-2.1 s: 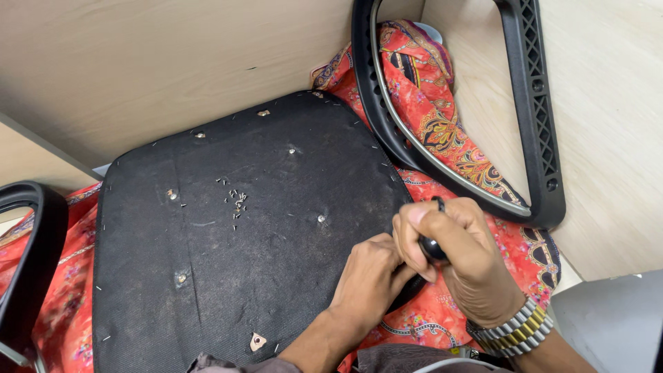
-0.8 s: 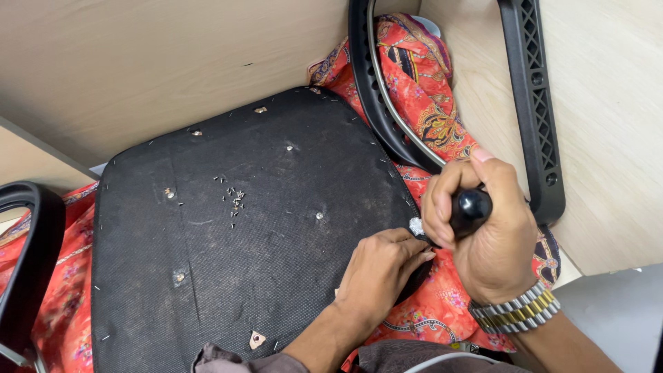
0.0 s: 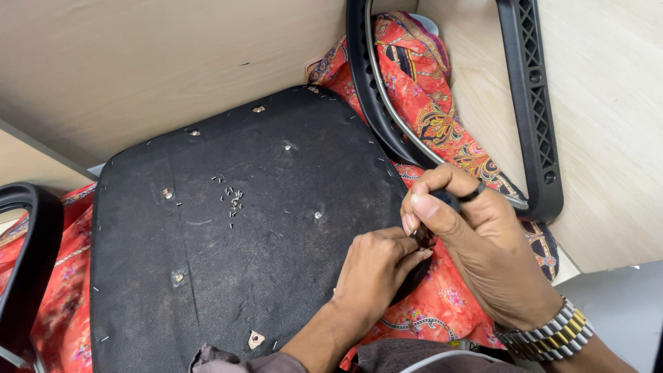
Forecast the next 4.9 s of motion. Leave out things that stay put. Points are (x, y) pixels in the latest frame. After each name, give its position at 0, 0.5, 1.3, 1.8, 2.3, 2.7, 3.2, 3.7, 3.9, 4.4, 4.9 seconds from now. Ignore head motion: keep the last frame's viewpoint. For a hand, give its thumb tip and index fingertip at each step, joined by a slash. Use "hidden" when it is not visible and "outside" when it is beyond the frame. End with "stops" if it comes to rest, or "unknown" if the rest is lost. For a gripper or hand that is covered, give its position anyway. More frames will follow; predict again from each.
black-handled screwdriver: (434, 216) (440, 235) (438, 222) (465, 227) (460, 226) (462, 206) (469, 206) (455, 208) (471, 204) (485, 201) (459, 199)
right hand: (422, 198)/(418, 207) (416, 207)/(433, 243) (443, 185)/(432, 202) (448, 175)/(466, 241) (453, 180)/(446, 229) (465, 181)/(452, 191) (467, 170)/(470, 223) (471, 159)/(455, 189) (497, 137)/(464, 196) (488, 136)/(485, 211) (492, 147)/(447, 188)

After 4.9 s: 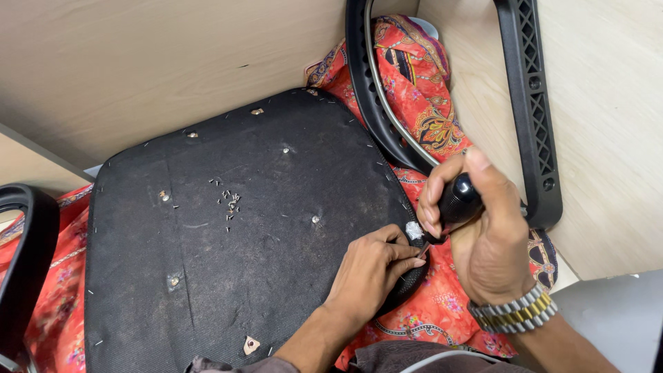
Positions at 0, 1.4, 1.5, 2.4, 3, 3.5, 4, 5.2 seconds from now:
black-handled screwdriver: (455, 205) (470, 213) (466, 206) (460, 221) (441, 216) (449, 227) (459, 226) (476, 204)
right hand: (488, 153)/(443, 194) (484, 159)/(461, 187) (492, 157)/(470, 180) (472, 153)/(432, 226) (463, 184)/(433, 198) (441, 179)/(441, 241) (493, 168)/(439, 238) (473, 148)/(475, 222)

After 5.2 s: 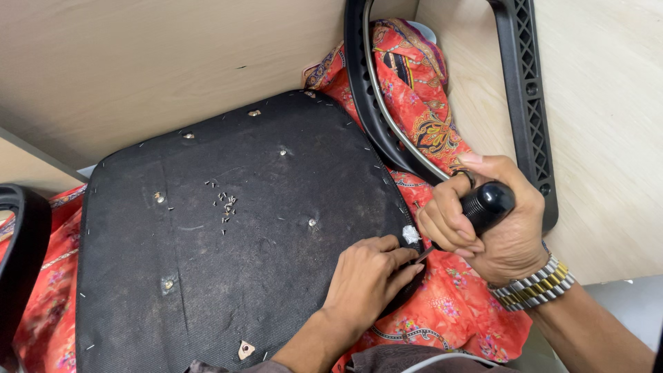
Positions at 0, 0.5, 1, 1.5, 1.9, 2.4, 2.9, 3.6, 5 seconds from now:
black-handled screwdriver: (479, 210) (460, 217) (452, 214) (452, 196) (483, 209) (456, 207) (450, 212) (442, 213) (452, 210)
right hand: (477, 154)/(477, 228) (463, 156)/(448, 232) (485, 184)/(437, 194) (474, 151)/(444, 176) (475, 167)/(491, 223) (486, 159)/(442, 194) (461, 179)/(435, 205) (452, 181)/(432, 192) (485, 186)/(447, 193)

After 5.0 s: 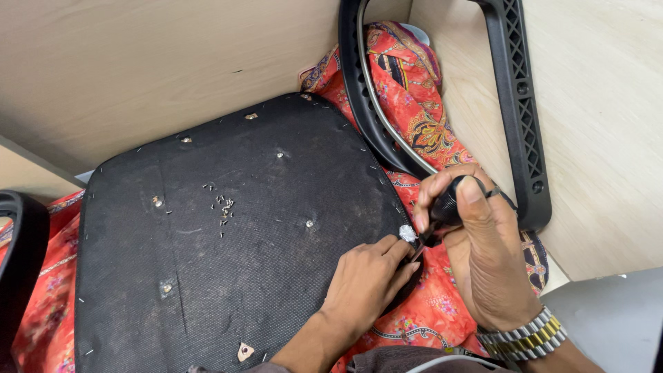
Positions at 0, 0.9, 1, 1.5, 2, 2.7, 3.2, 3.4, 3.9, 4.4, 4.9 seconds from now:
black-handled screwdriver: (443, 209) (458, 205) (457, 204) (438, 221) (453, 225) (434, 219) (454, 205) (461, 208) (445, 204) (458, 200) (449, 203)
right hand: (474, 184)/(438, 192) (489, 146)/(443, 213) (512, 152)/(438, 200) (469, 193)/(437, 197) (455, 159)/(439, 239) (443, 212)/(424, 204) (469, 151)/(436, 203) (481, 148)/(444, 211) (488, 173)/(429, 188) (502, 143)/(441, 209) (495, 162)/(434, 190)

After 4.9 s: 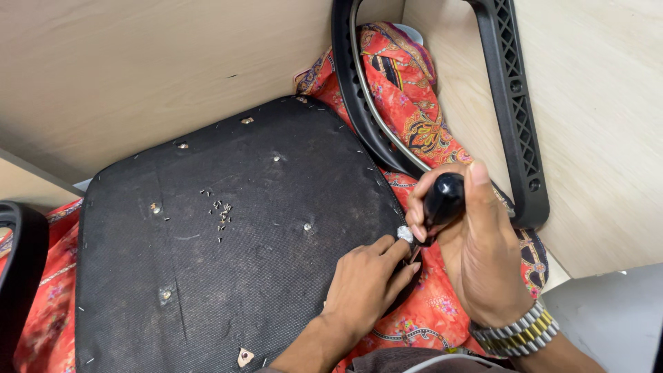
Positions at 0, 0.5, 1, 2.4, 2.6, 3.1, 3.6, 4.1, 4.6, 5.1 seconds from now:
black-handled screwdriver: (440, 205) (450, 214) (416, 216) (464, 213) (458, 215) (433, 198) (451, 193) (421, 190) (438, 198) (429, 199)
right hand: (485, 164)/(426, 193) (501, 148)/(428, 219) (437, 178)/(402, 213) (465, 150)/(457, 223) (501, 149)/(441, 212) (468, 162)/(417, 186) (483, 135)/(440, 187) (455, 141)/(405, 168) (459, 128)/(425, 202) (454, 180)/(432, 179)

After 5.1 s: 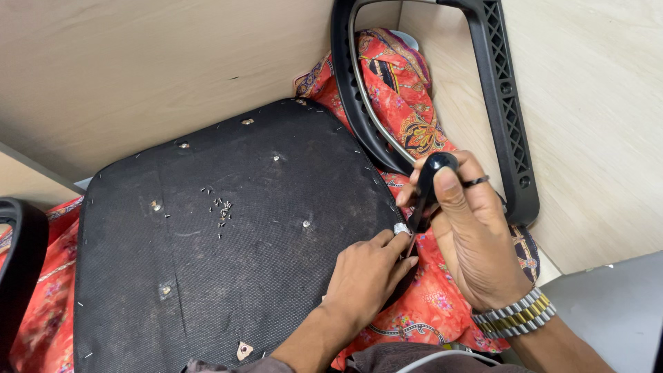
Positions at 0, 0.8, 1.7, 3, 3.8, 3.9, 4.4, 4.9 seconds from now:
black-handled screwdriver: (427, 189) (440, 194) (433, 192) (441, 184) (446, 175) (448, 173) (425, 171) (440, 185)
right hand: (451, 170)/(429, 170) (487, 165)/(427, 173) (474, 149)/(427, 173) (487, 141)/(433, 167) (489, 138)/(438, 153) (488, 127)/(439, 158) (452, 148)/(429, 148) (468, 133)/(429, 192)

